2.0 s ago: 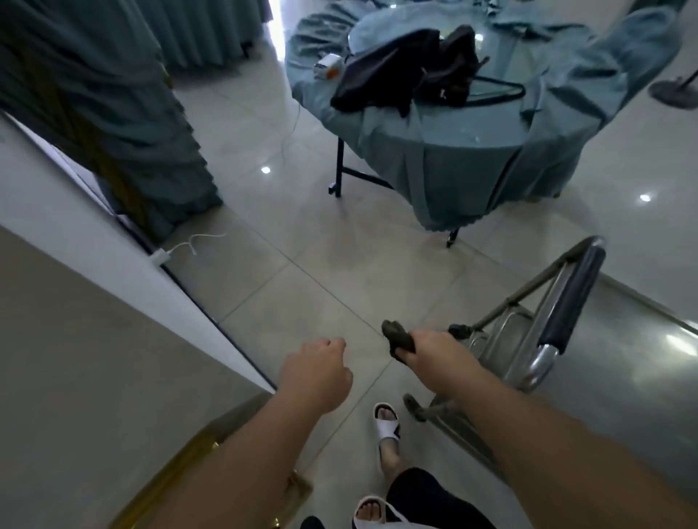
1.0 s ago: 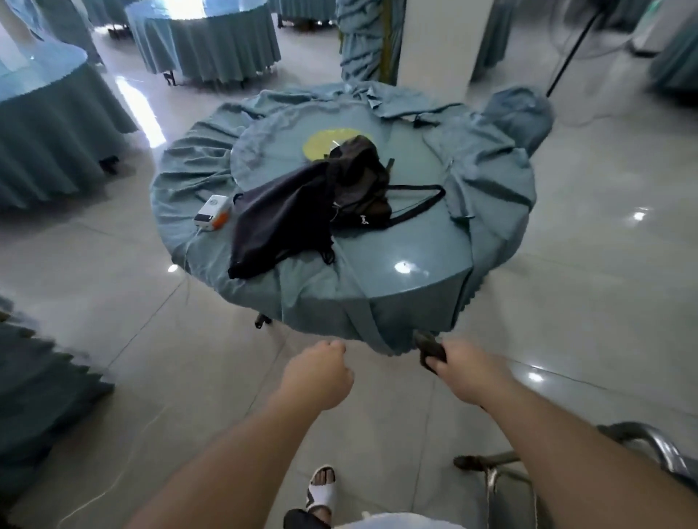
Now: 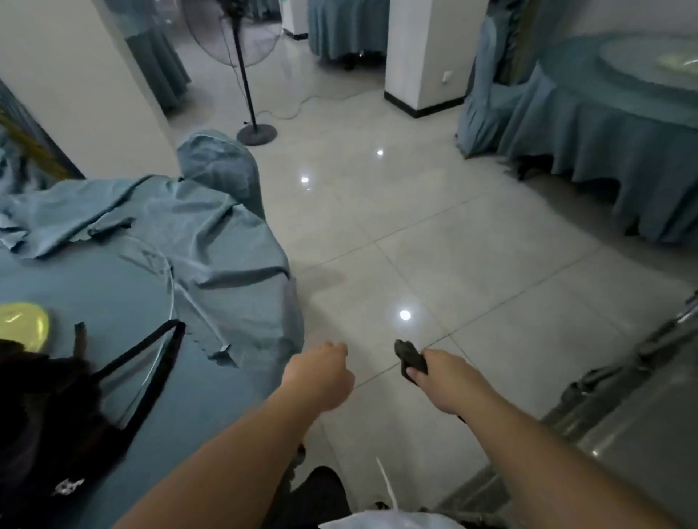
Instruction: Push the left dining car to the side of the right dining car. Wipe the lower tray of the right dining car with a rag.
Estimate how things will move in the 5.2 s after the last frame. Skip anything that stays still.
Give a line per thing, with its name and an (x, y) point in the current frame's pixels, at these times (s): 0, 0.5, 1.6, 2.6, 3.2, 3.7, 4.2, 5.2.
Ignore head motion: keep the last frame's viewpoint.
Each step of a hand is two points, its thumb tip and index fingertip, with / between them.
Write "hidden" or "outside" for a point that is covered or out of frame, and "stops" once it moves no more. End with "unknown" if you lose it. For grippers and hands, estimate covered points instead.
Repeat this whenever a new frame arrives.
dark cleaning rag: (411, 359) (487, 292) (669, 293) (634, 307) (639, 357) (678, 377) (629, 456) outside
left hand: (343, 365)/(342, 353) (424, 265)/(428, 261) (645, 246)/(644, 249) (635, 278)/(639, 287) (657, 339)/(673, 343) (677, 355)/(667, 351) stops
right hand: (408, 368)/(423, 375) (478, 293)/(489, 307) (657, 291)/(662, 304) (631, 300)/(618, 306) (639, 348)/(629, 358) (669, 363)/(688, 370) (625, 440)/(635, 468) outside

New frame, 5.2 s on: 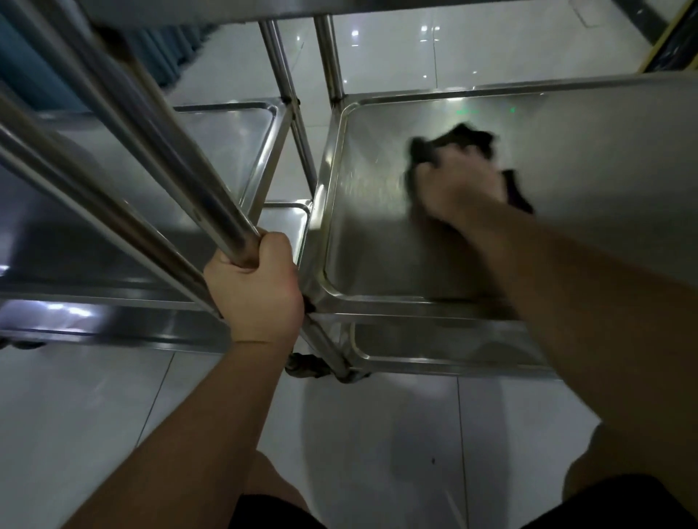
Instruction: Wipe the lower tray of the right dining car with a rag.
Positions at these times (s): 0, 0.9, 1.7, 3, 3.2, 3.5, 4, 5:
dark cleaning rag: (460, 153) (377, 138) (434, 252) outside outside outside outside outside
left hand: (276, 240)/(272, 269) (275, 242)/(271, 275) (280, 242)/(279, 261) (614, 280)/(593, 246) (608, 280)/(595, 249) (616, 277)/(593, 250) (623, 281)/(598, 241) (607, 284)/(602, 262)
right hand: (425, 166)/(440, 167) (352, 159)/(360, 153) (423, 282)/(408, 247) outside/(677, 239) outside outside outside outside

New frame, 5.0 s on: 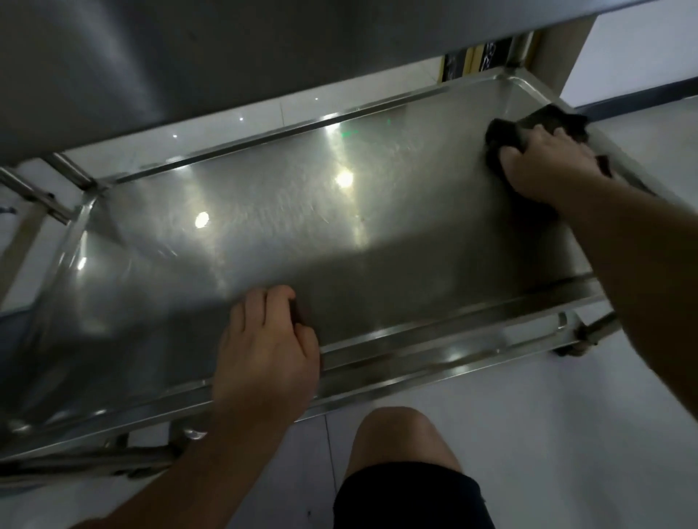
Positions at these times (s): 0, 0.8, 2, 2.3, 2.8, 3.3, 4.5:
dark cleaning rag: (537, 136) (464, 148) (352, 270) (180, 259) (408, 221) (288, 311) (212, 524)
left hand: (294, 332)/(291, 310) (300, 323)/(288, 288) (119, 341)/(113, 314) (120, 346)/(112, 313) (123, 347)/(118, 317) (130, 347)/(117, 316) (94, 415)/(93, 371)
right hand: (500, 153)/(522, 140) (435, 161)/(454, 143) (325, 301)/(341, 259) (166, 293)/(174, 261) (377, 226)/(406, 210) (243, 348)/(294, 289) (212, 528)/(196, 490)

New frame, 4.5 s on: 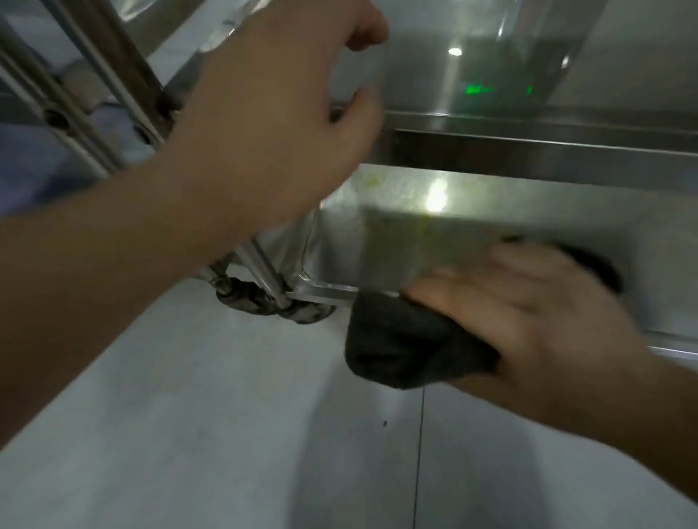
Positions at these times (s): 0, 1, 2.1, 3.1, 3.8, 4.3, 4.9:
dark cleaning rag: (420, 338) (310, 246) (424, 218) (323, 213) (362, 267) (517, 282) outside
left hand: (366, 79)/(373, 24) (270, 239)/(272, 254) (264, 236)/(264, 255) (267, 238)/(264, 255) (278, 259)/(267, 264) (430, 341)/(422, 342) (482, 306)/(477, 283)
right hand: (419, 343)/(407, 287) (293, 262)/(289, 242) (404, 231)/(414, 217) (313, 233)/(314, 210) (357, 292)/(346, 263) (509, 310)/(494, 274) outside/(681, 290)

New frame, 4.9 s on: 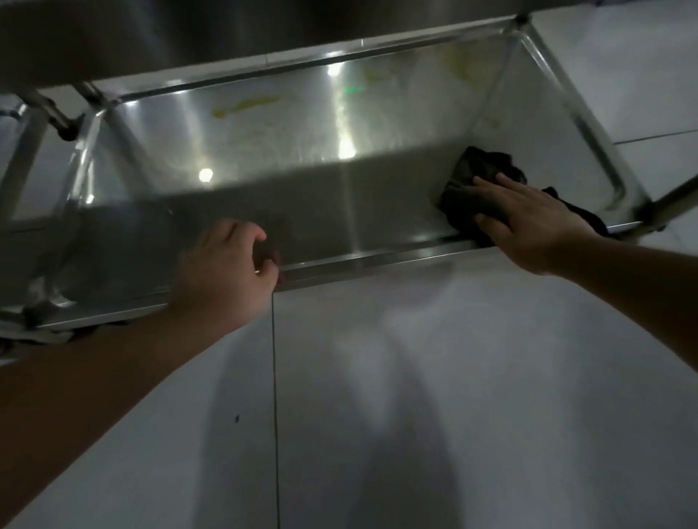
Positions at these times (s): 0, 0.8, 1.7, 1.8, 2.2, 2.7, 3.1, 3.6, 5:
dark cleaning rag: (482, 191) (453, 195) (537, 142) (568, 143) (303, 155) (469, 160) (209, 158) (316, 163) (458, 196)
left hand: (267, 267)/(259, 242) (355, 253)/(339, 221) (355, 255)/(338, 223) (357, 255)/(339, 221) (261, 269)/(253, 242) (106, 278)/(83, 262) (97, 276)/(72, 255) (105, 280)/(73, 255) (115, 283)/(94, 264)
right hand: (478, 214)/(465, 186) (447, 223)/(436, 192) (521, 147)/(534, 131) (543, 146)/(572, 136) (274, 180)/(286, 153) (443, 162)/(482, 155) (171, 176)/(208, 154) (286, 173)/(324, 154) (437, 214)/(455, 196)

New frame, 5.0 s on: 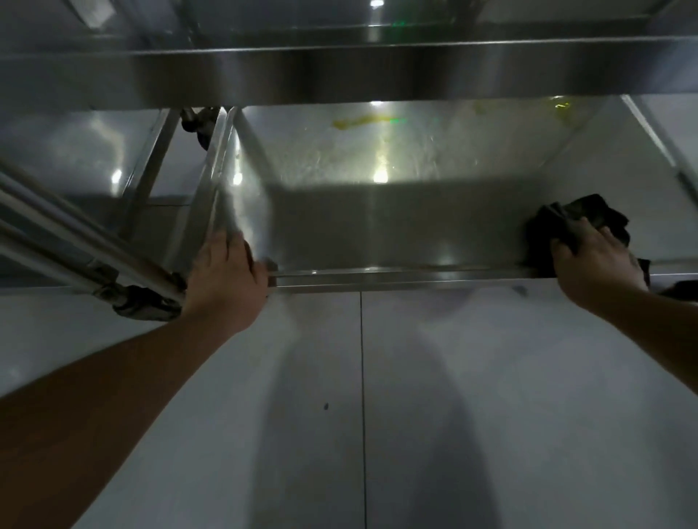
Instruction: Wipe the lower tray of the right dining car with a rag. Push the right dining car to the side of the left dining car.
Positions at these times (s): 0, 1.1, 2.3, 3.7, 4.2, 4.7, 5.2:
dark cleaning rag: (576, 227) outside hidden hidden hidden hidden hidden
left hand: (258, 262)/(233, 243) outside/(340, 488) unknown
right hand: (557, 240)/(567, 226) outside unknown

